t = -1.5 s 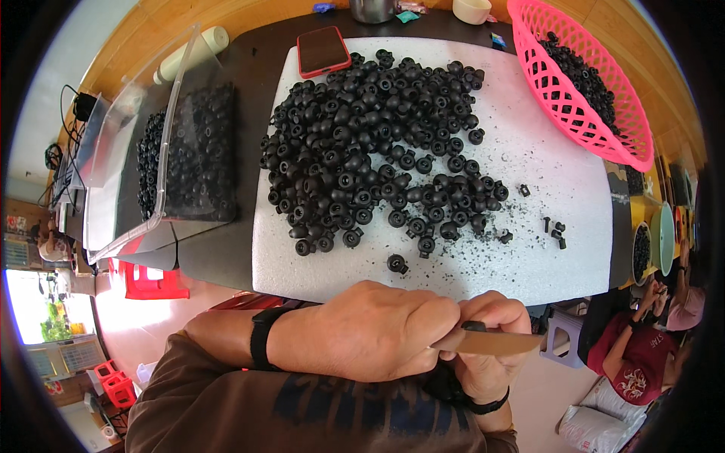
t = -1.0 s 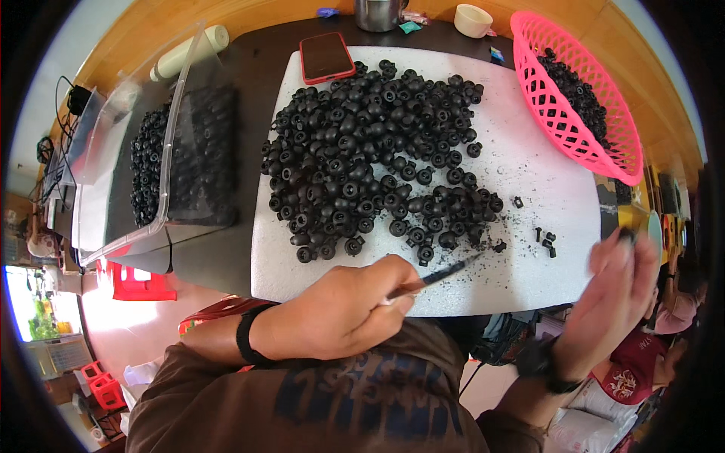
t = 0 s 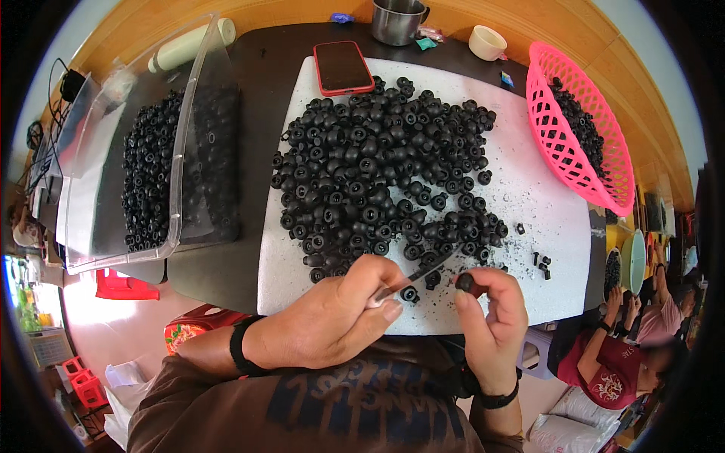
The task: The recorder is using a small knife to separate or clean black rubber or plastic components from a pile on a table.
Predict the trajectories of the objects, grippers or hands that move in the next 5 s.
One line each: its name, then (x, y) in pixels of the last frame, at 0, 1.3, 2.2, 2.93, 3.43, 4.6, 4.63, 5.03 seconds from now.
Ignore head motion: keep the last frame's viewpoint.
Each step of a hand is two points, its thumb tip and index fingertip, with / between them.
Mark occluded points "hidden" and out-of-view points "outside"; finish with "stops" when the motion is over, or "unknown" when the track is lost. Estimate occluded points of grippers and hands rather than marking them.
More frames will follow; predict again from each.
small knife: (417, 274) (464, 340) (486, 356) (511, 309) (516, 311) (472, 282) (472, 285) (426, 284)
round black plastic component: (464, 282) (457, 353) (488, 347) (522, 357) (501, 353) (599, 276) (611, 255) hidden
left hand: (394, 309)/(396, 278) (428, 361)/(432, 328) (442, 353)/(438, 341) (482, 337)/(468, 331) (494, 346)/(481, 340) (447, 299)/(440, 290) (443, 302)/(436, 294) (407, 305)/(403, 298)
right hand: (456, 299)/(468, 276) (446, 370)/(469, 337) (473, 362)/(492, 338) (498, 371)/(525, 345) (481, 367)/(506, 342) (583, 282)/(600, 282) (598, 259)/(612, 257) (546, 227)/(559, 207)

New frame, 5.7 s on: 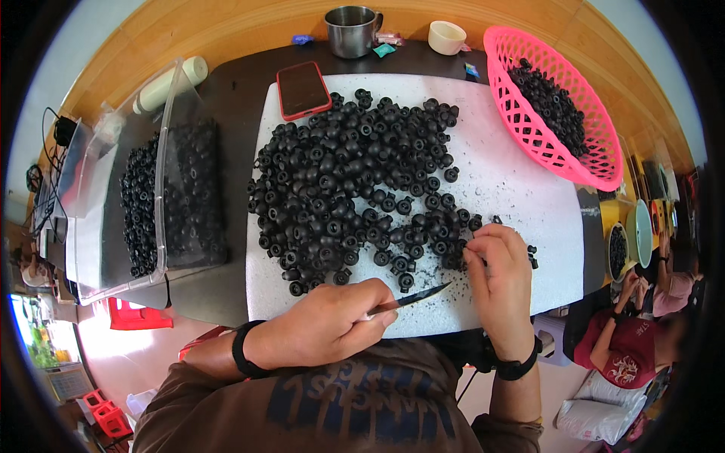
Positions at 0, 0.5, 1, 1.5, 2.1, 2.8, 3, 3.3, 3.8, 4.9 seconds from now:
small knife: (408, 299) (422, 308) (463, 326) (460, 332) (451, 326) (453, 360) (453, 358) (454, 358) (456, 312) (470, 363)
round black plastic component: hidden (468, 250) (455, 337) (445, 334) (442, 342) (454, 341) (450, 345) (452, 347) (473, 368) (463, 347)
left hand: (389, 320)/(383, 310) (397, 325)/(395, 318) (430, 349)/(424, 331) (420, 345)/(419, 333) (424, 346)/(418, 327) (416, 350)/(414, 338) (414, 350)/(409, 340) (416, 351)/(409, 340) (418, 326)/(410, 316) (432, 360)/(421, 349)
right hand: (474, 255)/(477, 244) (467, 258)/(474, 242) (459, 348)/(466, 323) (439, 352)/(452, 320) (443, 348)/(448, 318) (446, 356)/(462, 330) (443, 361)/(459, 335) (446, 364)/(461, 336) (448, 393)/(471, 363) (434, 363)/(472, 346)

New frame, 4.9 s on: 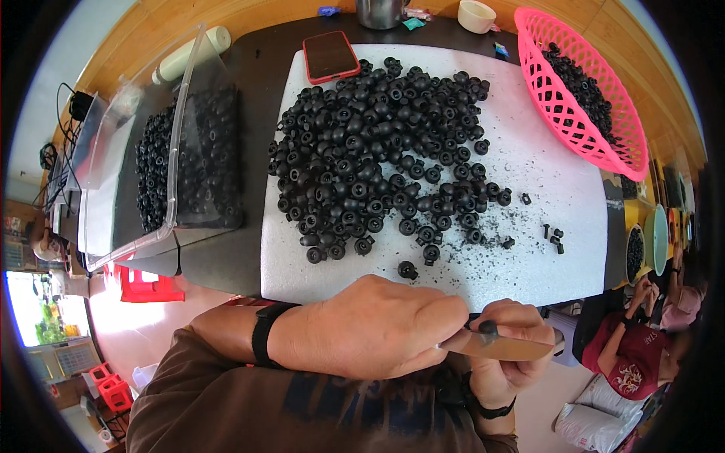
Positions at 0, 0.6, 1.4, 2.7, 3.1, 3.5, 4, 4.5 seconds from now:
small knife: (494, 347) (486, 332) (481, 324) (408, 264) (439, 280) (435, 273) (424, 277) (440, 293)
round black plastic component: (488, 328) (475, 360) (477, 331) hidden hidden hidden hidden hidden
round black plastic component: (473, 236) (473, 236) (473, 236) (473, 236) (473, 236) (473, 236) (473, 236) (488, 260)
left hand: (454, 341)/(444, 328) (446, 335)/(441, 320) (450, 330)/(442, 321) (393, 285)/(387, 277) (405, 294)/(409, 287) (401, 293)/(406, 285) (395, 293)/(397, 285) (404, 306)/(407, 298)
right hand: (456, 344)/(498, 327) (439, 361)/(470, 362) (446, 341)/(489, 329) (624, 181)/(633, 166) unknown

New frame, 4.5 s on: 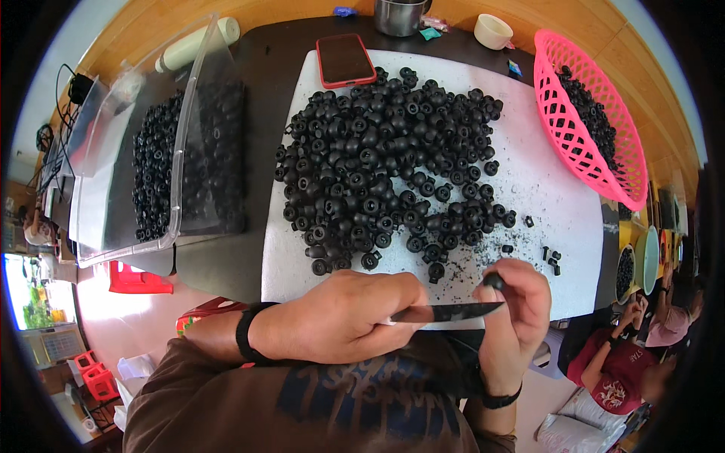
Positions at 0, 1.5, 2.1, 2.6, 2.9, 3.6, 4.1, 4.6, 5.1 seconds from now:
small knife: (445, 313) (484, 349) (502, 308) (502, 295) (491, 358) (491, 353) (439, 276) (403, 280) (417, 284)
round black plastic component: (493, 282) hidden (499, 351) (485, 344) (487, 339) (479, 340) (629, 272) hidden hidden
left hand: (409, 324)/(414, 317) (448, 331)/(437, 319) (473, 349)/(461, 342) (471, 334)/(462, 332) (449, 350)/(441, 339) (452, 351)/(439, 338) (408, 299)/(407, 297) (387, 300)/(385, 298) (392, 305)/(391, 298)
right hand: (484, 292)/(503, 270) (465, 385)/(488, 355) (470, 362)/(508, 346) (457, 354)/(494, 341) (456, 350)/(496, 339) (446, 355)/(484, 340) (615, 287)/(631, 272) (503, 244)/(513, 223) (473, 251)/(477, 232)

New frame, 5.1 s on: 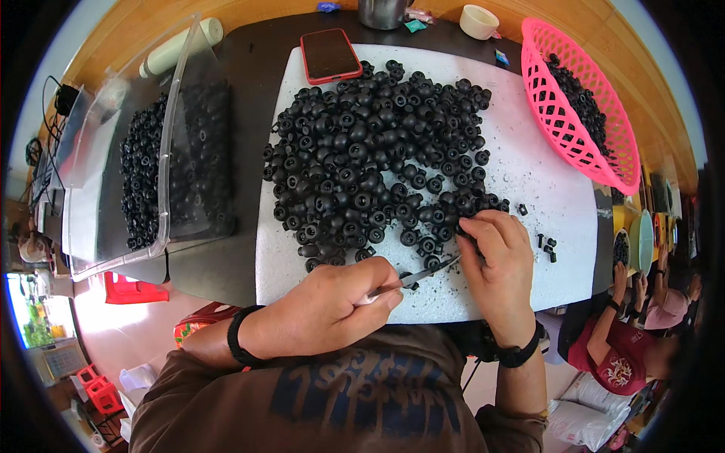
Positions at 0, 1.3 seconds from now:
small knife: (413, 277) (478, 339)
round black plastic component: (463, 229) (474, 321)
left hand: (389, 300)/(387, 293) (434, 338)/(430, 323)
right hand: (468, 242)/(471, 222) (463, 339)/(480, 310)

